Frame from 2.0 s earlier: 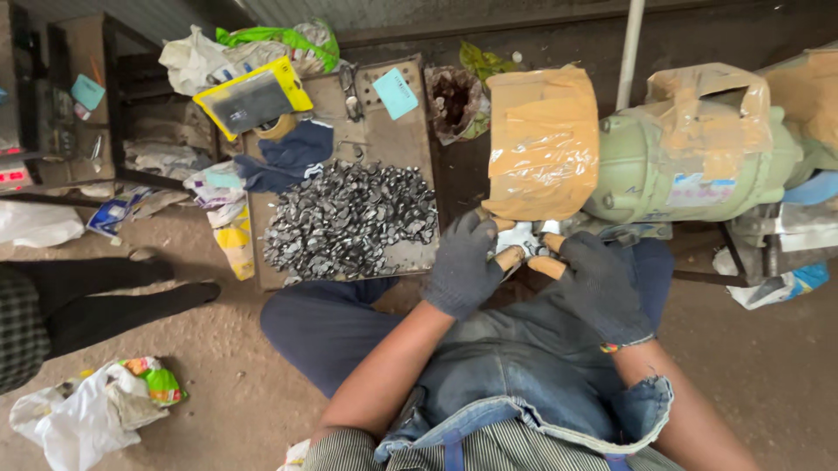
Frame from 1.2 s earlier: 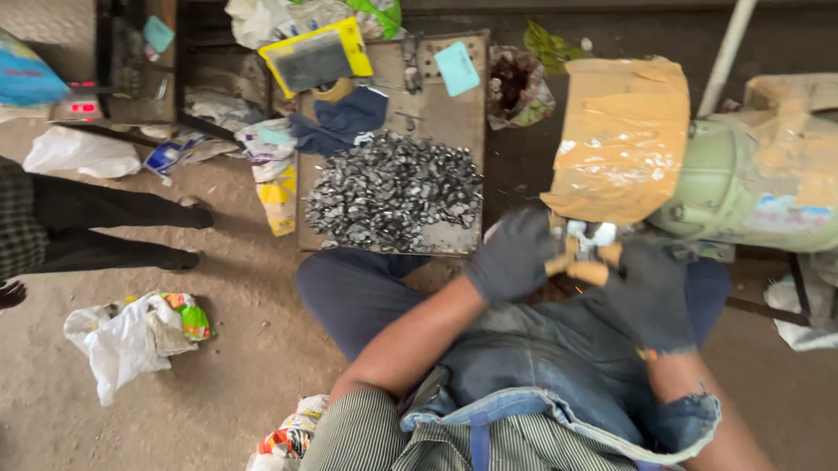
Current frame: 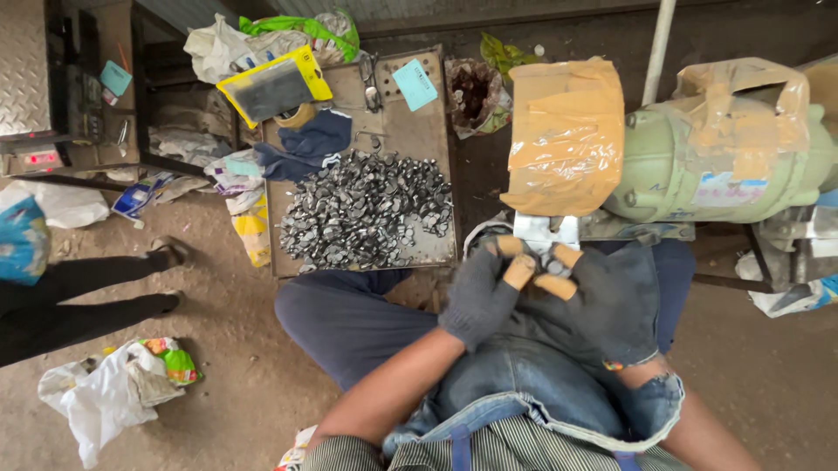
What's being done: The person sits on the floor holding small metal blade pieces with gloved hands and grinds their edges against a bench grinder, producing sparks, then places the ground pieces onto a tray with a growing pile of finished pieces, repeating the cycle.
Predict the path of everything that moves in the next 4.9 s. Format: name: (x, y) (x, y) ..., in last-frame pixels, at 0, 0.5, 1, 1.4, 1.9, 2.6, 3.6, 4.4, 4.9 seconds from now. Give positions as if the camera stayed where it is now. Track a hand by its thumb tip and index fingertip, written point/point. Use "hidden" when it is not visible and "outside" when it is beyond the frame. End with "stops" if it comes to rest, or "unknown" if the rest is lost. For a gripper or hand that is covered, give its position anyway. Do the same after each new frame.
small metal blade piece: (541, 262) (557, 232) (553, 255) hidden hidden hidden hidden hidden hidden
small metal blade piece: hidden hidden hidden hidden (463, 257) (561, 231) hidden hidden hidden
left hand: (531, 266)/(524, 250) (545, 232)/(547, 209) (522, 272)/(529, 252) (440, 236)/(448, 214) (473, 266)/(476, 242) (548, 236)/(547, 216) (438, 243)/(442, 220) (544, 243)/(537, 208) (542, 235)/(546, 217)
right hand: (534, 292)/(539, 268) (555, 244)/(562, 223) (546, 272)/(556, 256) (524, 297)/(529, 278) (511, 313)/(514, 274) (558, 254)/(563, 230) (527, 296)/(534, 277) (557, 256)/(570, 236) (563, 239)/(573, 223)

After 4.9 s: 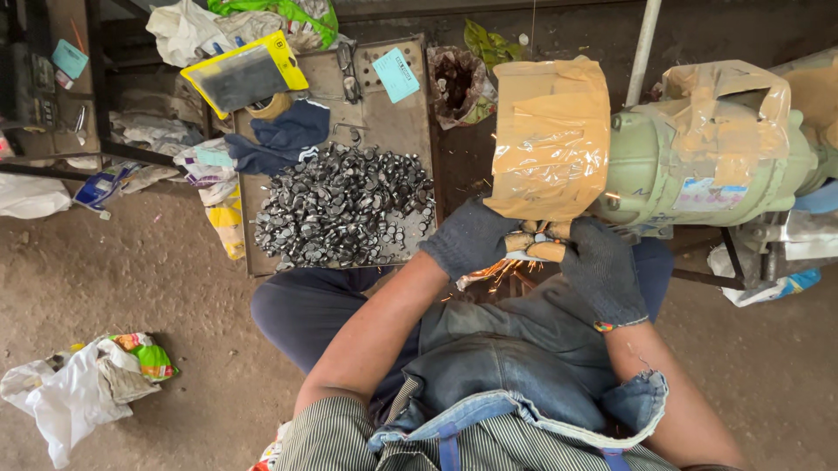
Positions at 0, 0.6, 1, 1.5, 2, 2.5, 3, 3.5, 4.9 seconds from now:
small metal blade piece: (540, 237) (501, 290) hidden hidden hidden hidden hidden hidden hidden
small metal blade piece: hidden hidden hidden (532, 264) (536, 238) (509, 287) hidden hidden hidden
left hand: (522, 242)/(526, 223) (483, 285)/(485, 268) (406, 240)/(408, 224) (510, 262)/(502, 222) (512, 242)/(514, 231) (488, 295)/(495, 281) (429, 267)/(425, 256) (520, 317)/(521, 297) (467, 285)/(463, 265)
right hand: (542, 247)/(553, 230) (514, 306)/(521, 285) (513, 306)/(523, 283) (529, 290)/(538, 263) (537, 252)/(543, 230) (517, 305)/(521, 282) (509, 302)/(520, 286) (523, 306)/(509, 303) (510, 304)/(519, 287)

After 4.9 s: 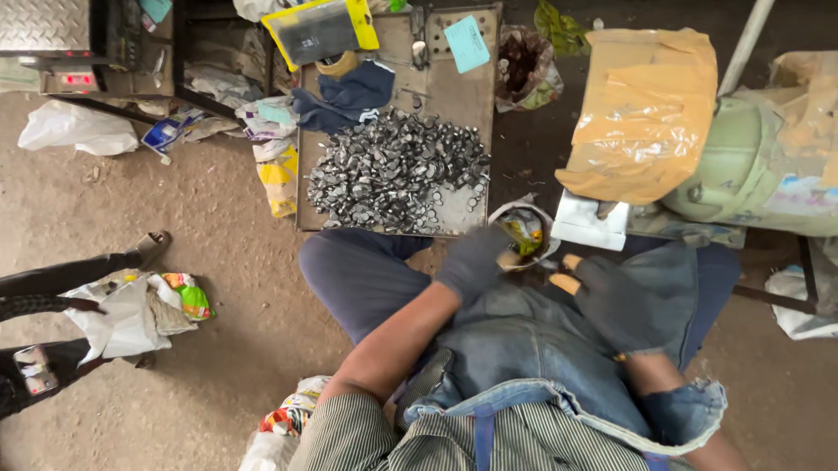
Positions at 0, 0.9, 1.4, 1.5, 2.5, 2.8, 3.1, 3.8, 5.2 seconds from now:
small metal blade piece: hidden (553, 253) (605, 228) (606, 221) hidden hidden hidden hidden hidden
small metal blade piece: hidden hidden hidden hidden hidden hidden (583, 258) (599, 221) hidden
left hand: (514, 262)/(513, 242) (550, 271)/(549, 235) (584, 226)/(585, 195) (593, 221)/(597, 198) (458, 189)/(443, 179) (469, 211)/(451, 189) (571, 258)/(564, 236) (581, 222)/(585, 204) (586, 237)/(577, 203)
right hand: (558, 286)/(570, 272) (548, 298)/(556, 256) (595, 244)/(615, 225) (598, 234)/(611, 216) (550, 280)/(559, 261) (551, 291)/(560, 270) (575, 279)/(585, 254) (613, 226)/(614, 208) (597, 251)/(616, 228)

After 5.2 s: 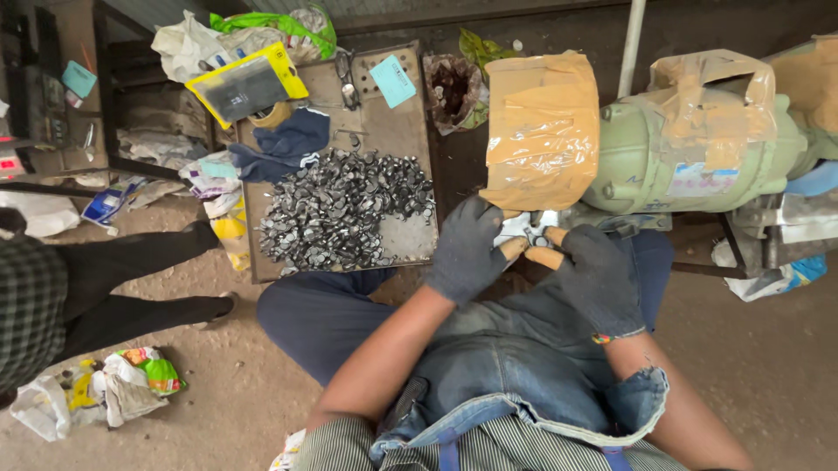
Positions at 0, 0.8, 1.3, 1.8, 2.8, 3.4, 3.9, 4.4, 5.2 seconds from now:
small metal blade piece: (540, 241) (540, 264) hidden hidden hidden hidden hidden hidden hidden
small metal blade piece: hidden hidden hidden hidden (537, 242) (529, 222) hidden hidden hidden
small metal blade piece: hidden hidden hidden hidden hidden hidden hidden (423, 242) (538, 225)
left hand: (522, 244)/(508, 213) (506, 281)/(526, 257) (474, 300)/(469, 278) (432, 223)/(436, 197) (516, 245)/(510, 215) (516, 226)/(516, 213) (448, 235)/(448, 218) (443, 246)/(433, 232) (517, 229)/(518, 215)
right hand: (534, 255)/(547, 231) (529, 282)/(539, 262) (525, 318)/(539, 289) (532, 303)/(548, 279) (531, 255)/(547, 233) (538, 227)/(540, 210) (504, 292)/(510, 273) (499, 303)/(507, 275) (540, 240)/(536, 218)

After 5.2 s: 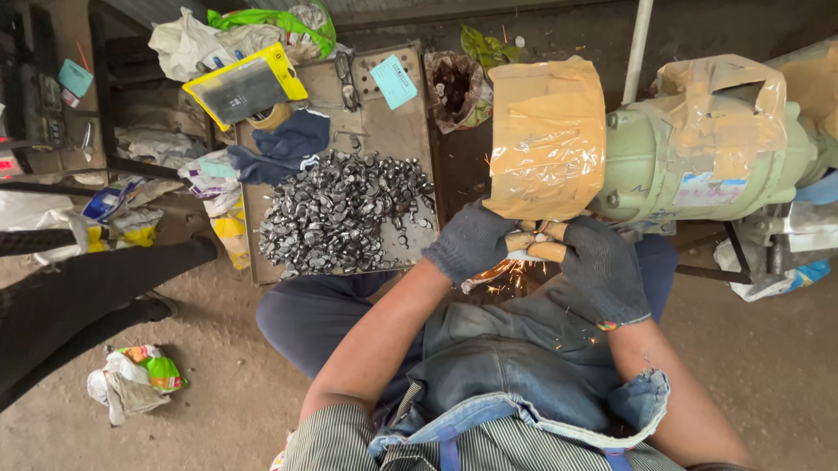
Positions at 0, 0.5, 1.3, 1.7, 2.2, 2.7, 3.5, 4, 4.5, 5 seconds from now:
small metal blade piece: (541, 237) (515, 288) hidden hidden hidden hidden hidden hidden hidden hidden
small metal blade piece: hidden hidden (531, 259) (542, 237) (535, 242) hidden hidden hidden hidden hidden
left hand: (520, 239)/(521, 224) (497, 292)/(504, 276) (513, 261)/(499, 236) (527, 237)/(528, 215) (520, 258)/(522, 240) (427, 230)/(437, 206) (531, 241)/(528, 218) (509, 234)/(516, 216) (417, 220)/(419, 192) (483, 287)/(487, 262)
right hand: (544, 253)/(540, 231) (519, 301)/(528, 277) (529, 283)/(535, 256) (535, 252)/(543, 231) (533, 261)/(546, 245) (514, 303)/(519, 281) (535, 252)/(551, 232) (538, 242)/(548, 222) (504, 303)/(509, 285) (508, 314)/(508, 275)

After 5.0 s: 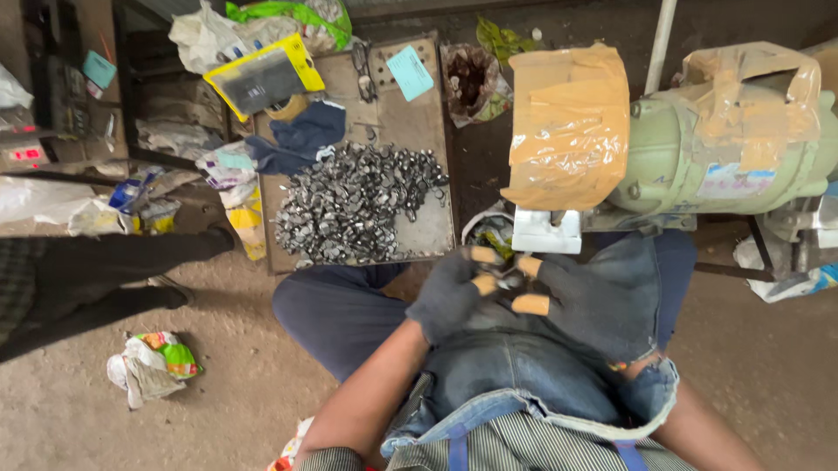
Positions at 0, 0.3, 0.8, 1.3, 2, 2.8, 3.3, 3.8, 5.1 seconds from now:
small metal blade piece: (508, 277) (558, 242) (558, 226) (542, 275) hidden hidden hidden hidden hidden
small metal blade piece: hidden hidden hidden hidden hidden hidden (438, 234) (564, 245) hidden
left hand: (497, 280)/(502, 255) (538, 242)/(532, 216) (538, 229)/(543, 212) (522, 287)/(528, 269) (478, 269)/(489, 255) (440, 237)/(431, 219) (454, 226)/(448, 220) (541, 247)/(522, 218) (419, 247)/(421, 239)
right hand: (523, 307)/(523, 268) (556, 257)/(567, 231) (561, 247)/(561, 222) (542, 289)/(553, 268) (533, 294)/(535, 275) (594, 268)/(597, 255) (540, 293)/(549, 268) (560, 259)/(571, 234) (527, 289)/(535, 269)

